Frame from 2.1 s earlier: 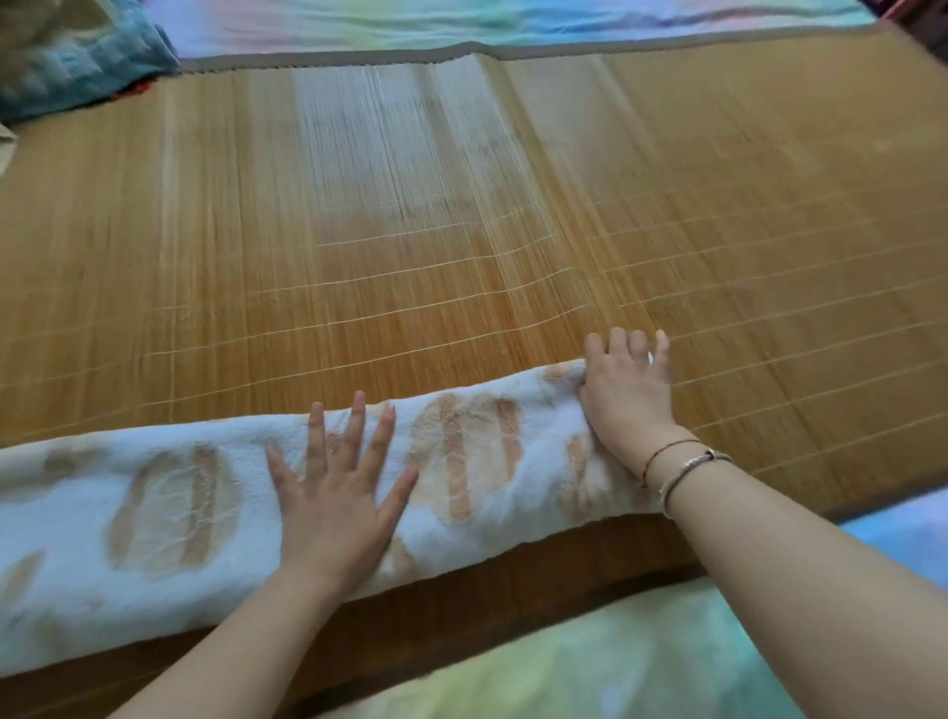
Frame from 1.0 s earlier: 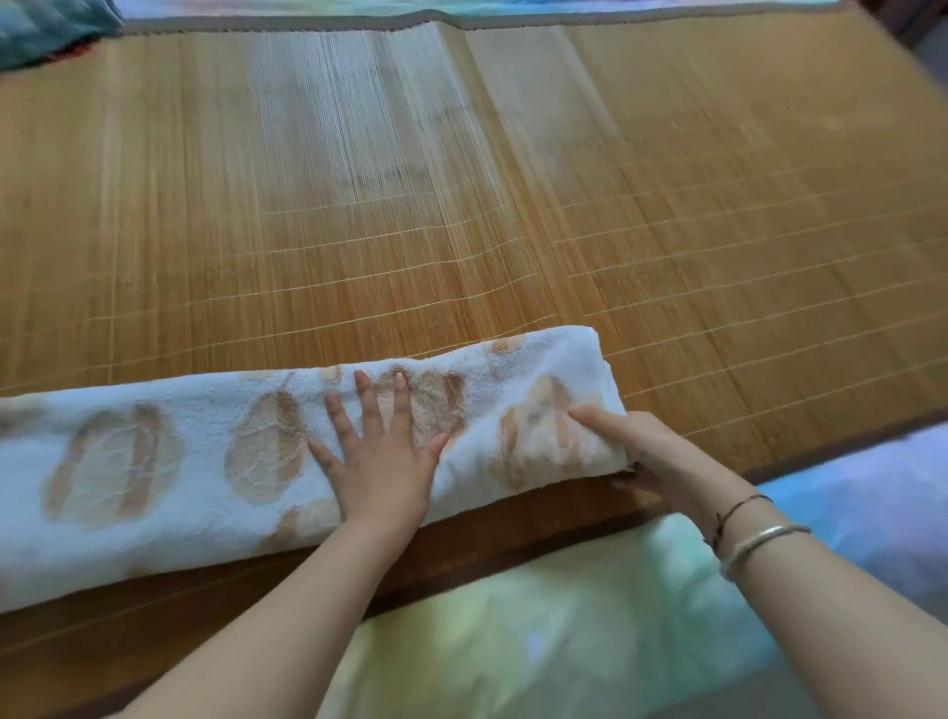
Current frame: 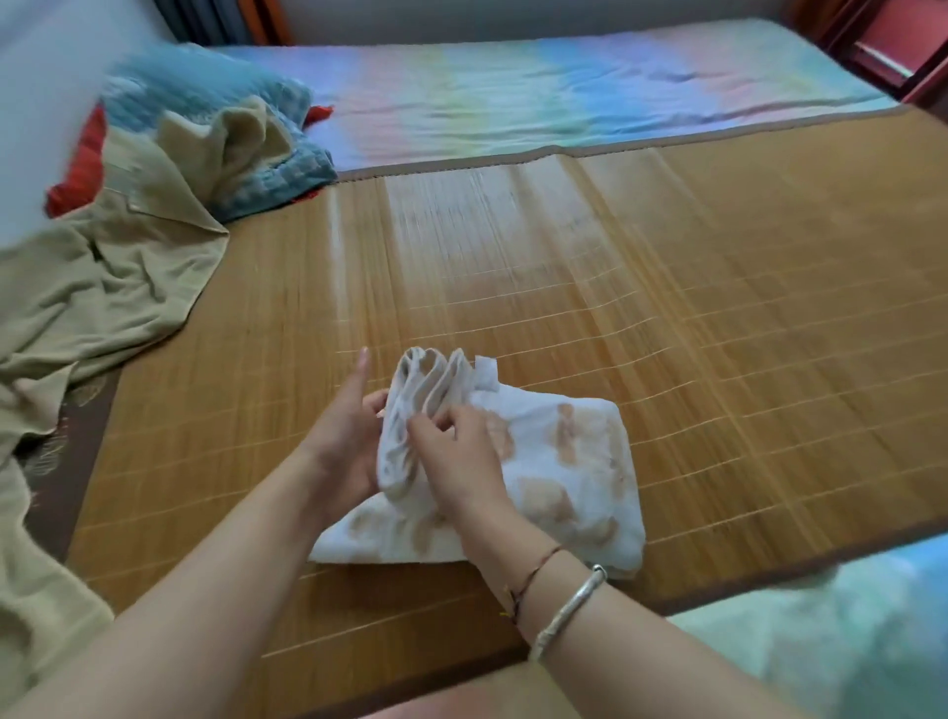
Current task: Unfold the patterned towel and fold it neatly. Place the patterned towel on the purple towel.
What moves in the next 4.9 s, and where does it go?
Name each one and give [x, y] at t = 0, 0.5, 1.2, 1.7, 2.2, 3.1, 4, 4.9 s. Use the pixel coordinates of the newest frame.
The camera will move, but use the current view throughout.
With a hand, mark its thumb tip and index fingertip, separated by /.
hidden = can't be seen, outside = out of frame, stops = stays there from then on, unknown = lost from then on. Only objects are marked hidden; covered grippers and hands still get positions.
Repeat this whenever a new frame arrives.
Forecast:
white towel with brown pattern: [521, 477] [475, 483] [469, 496] [159, 602] hidden outside hidden hidden
left hand: [375, 354]/[433, 403] [375, 429]/[371, 427] [361, 453]/[349, 499] unknown
right hand: [403, 413]/[404, 433] [523, 426]/[525, 416] [510, 489]/[599, 462] outside/[226, 573] unknown

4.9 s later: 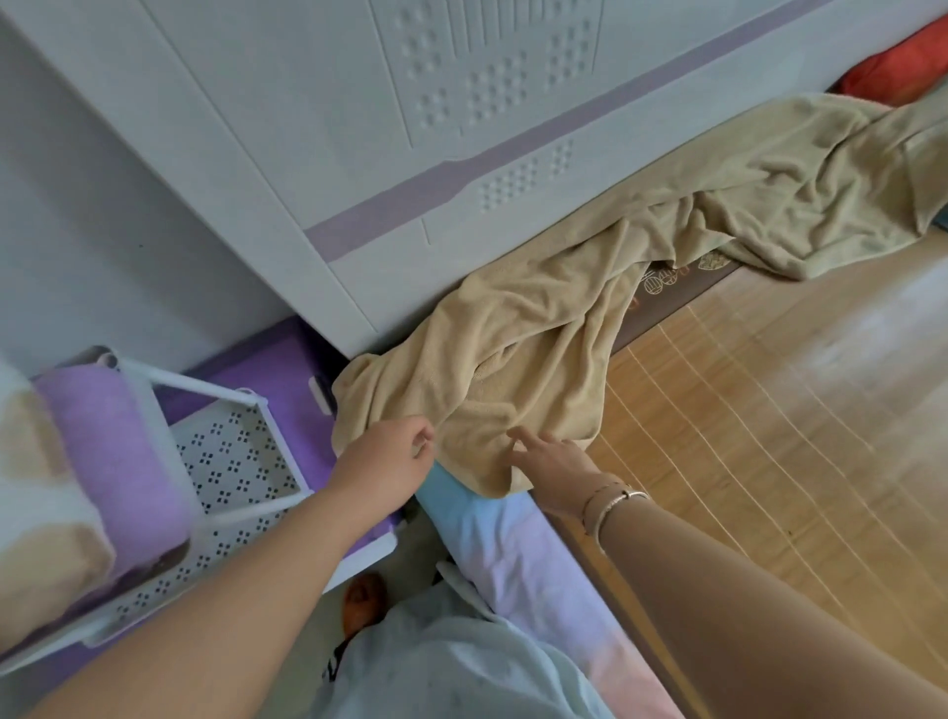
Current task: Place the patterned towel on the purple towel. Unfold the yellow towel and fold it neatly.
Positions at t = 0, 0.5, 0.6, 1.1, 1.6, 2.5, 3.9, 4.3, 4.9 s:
yellow towel: [630, 252] [684, 236] [754, 237] outside hidden hidden hidden hidden hidden
left hand: [431, 436]/[436, 432] [454, 457]/[430, 382] [475, 454]/[442, 371] [578, 660]/outside unknown
right hand: [545, 478]/[503, 457] [490, 400]/[509, 397] [504, 389]/[528, 394] unknown

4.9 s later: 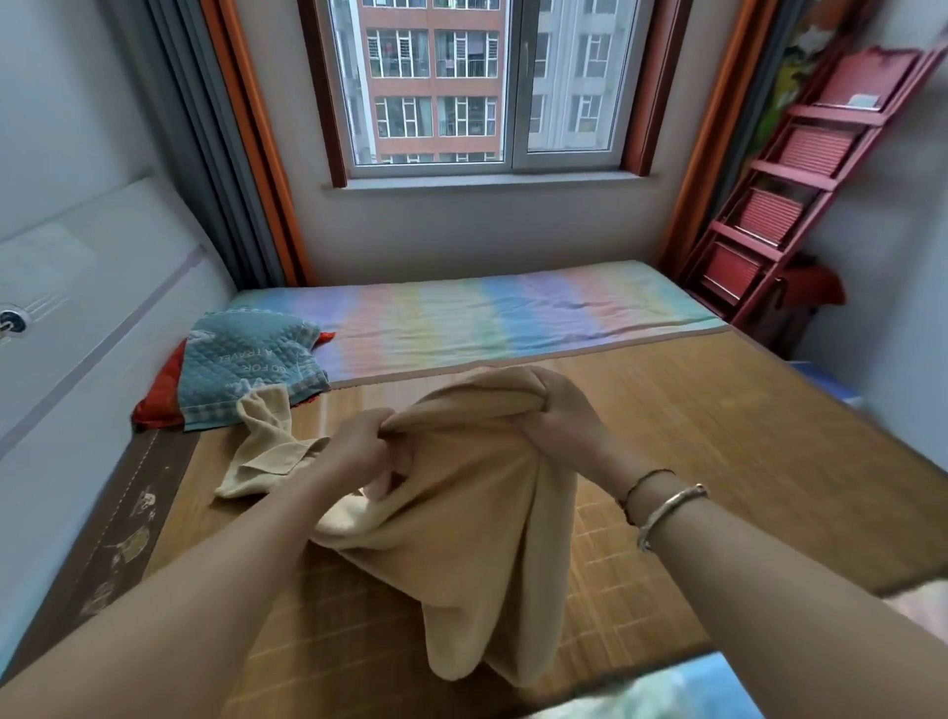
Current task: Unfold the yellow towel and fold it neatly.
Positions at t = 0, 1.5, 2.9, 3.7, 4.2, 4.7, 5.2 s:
yellow towel: [452, 511] [756, 513] [686, 322] [704, 430] [746, 456] [736, 459] [679, 442]
left hand: [387, 453]/[403, 450] [745, 425]/[744, 420] [697, 275]/[693, 268] [702, 508]/[702, 483] [753, 554]/[753, 519] [734, 561]/[727, 528] [585, 526]/[570, 500]
right hand: [519, 410]/[487, 383] [912, 411]/[883, 414] [821, 266]/[807, 255] [843, 484]/[821, 458] [918, 529]/[890, 500] [794, 513]/[784, 509] [634, 472]/[624, 468]

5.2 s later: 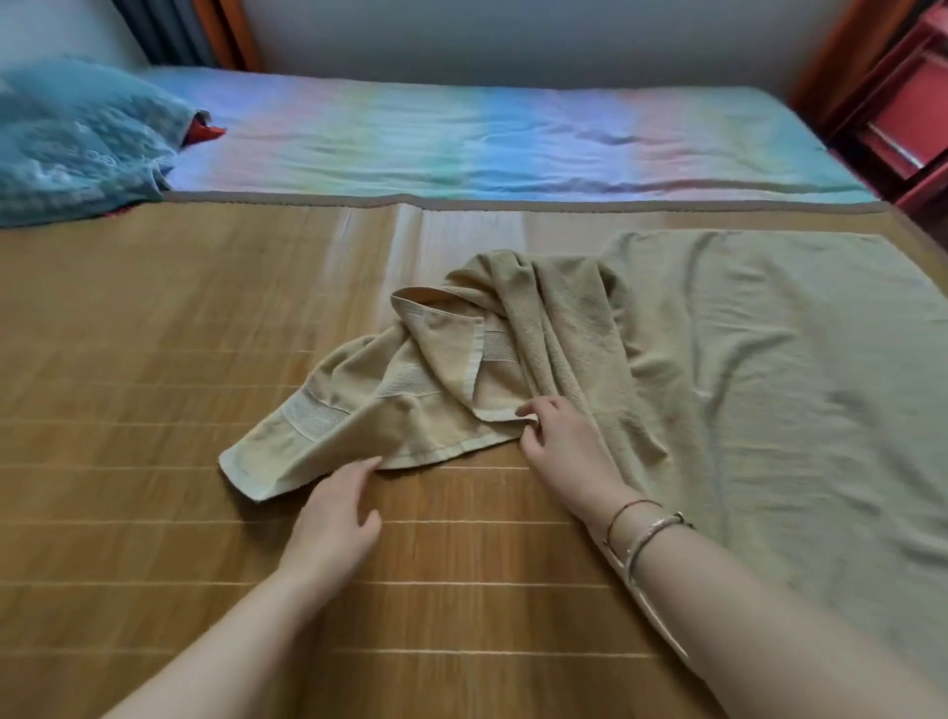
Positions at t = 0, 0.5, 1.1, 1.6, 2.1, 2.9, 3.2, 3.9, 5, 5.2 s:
yellow towel: [652, 385] [574, 364] [518, 367] [258, 355] [323, 398] [231, 474] [210, 465] [264, 451] [286, 315] [275, 331]
left hand: [378, 505]/[378, 447] [376, 459]/[351, 395] [312, 388]/[283, 361] [26, 359]/[68, 397] [32, 455]/[36, 452] outside outside [121, 335]/[131, 336] [105, 302]/[95, 286] [79, 332]/[76, 324]
right hand: [525, 424]/[516, 411] [460, 392]/[474, 377] [394, 375]/[382, 372] [2, 406]/[27, 411] [199, 467]/[253, 427] [32, 583]/[64, 595] [73, 484]/[91, 495] [227, 321]/[246, 312] [173, 294]/[166, 275] [128, 338]/[132, 338]

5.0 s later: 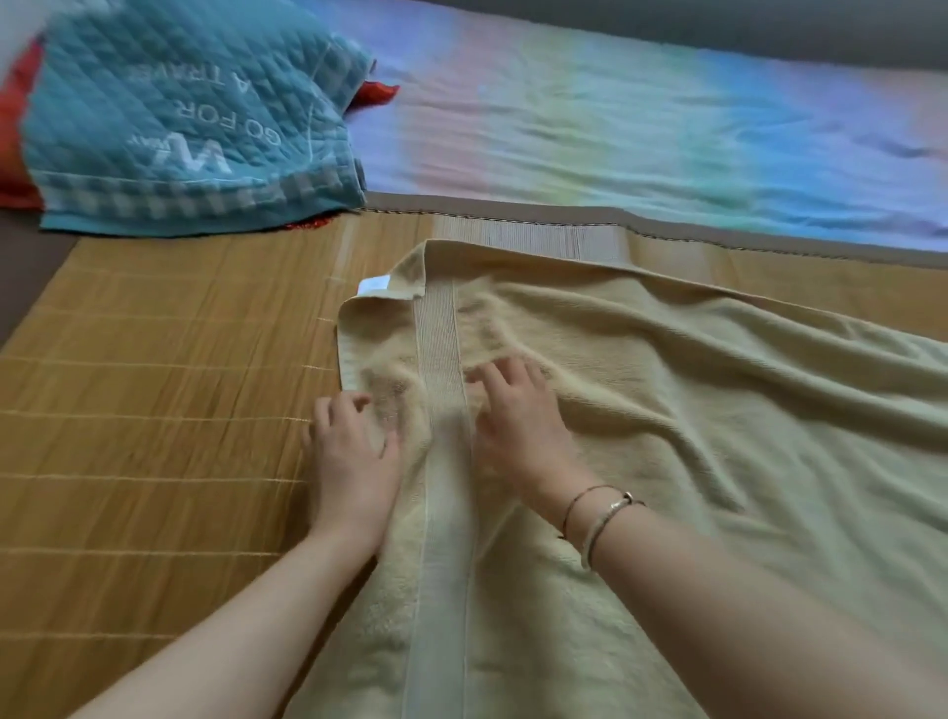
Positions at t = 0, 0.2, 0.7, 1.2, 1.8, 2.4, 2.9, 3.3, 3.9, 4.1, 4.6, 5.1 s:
yellow towel: [696, 474] [690, 503] [709, 605] [704, 669] [733, 509] [686, 432] [718, 484] [754, 512] stops
left hand: [391, 426]/[369, 396] [366, 482]/[353, 463] [404, 538]/[398, 531] [309, 568]/[321, 526] [674, 380]/[666, 338] [669, 331]/[649, 279] [759, 443]/[773, 386] outside unknown
right hand: [490, 414]/[469, 379] [463, 507]/[463, 503] [407, 655]/[407, 573] [456, 644]/[438, 592] [824, 392]/[829, 364] [770, 292]/[773, 289] [893, 466]/[898, 425] unknown

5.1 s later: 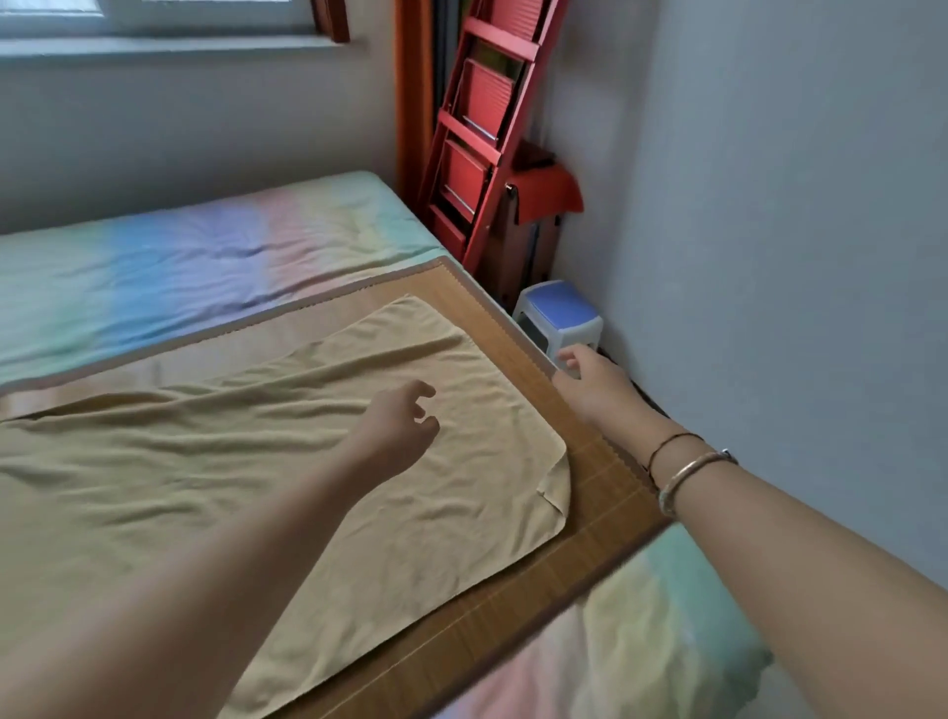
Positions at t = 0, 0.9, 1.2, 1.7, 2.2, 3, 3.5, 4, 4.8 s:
yellow towel: [244, 504] [370, 399] [374, 400] [391, 482] [166, 574] outside outside outside outside
left hand: [430, 415]/[434, 387] [499, 377]/[490, 360] [501, 377]/[483, 356] [446, 373]/[444, 367] [161, 444]/[166, 410] outside outside outside outside
right hand: [556, 366]/[554, 349] [519, 412]/[530, 413] [520, 415]/[530, 421] [497, 431]/[495, 419] [206, 485]/[189, 496] outside outside outside outside

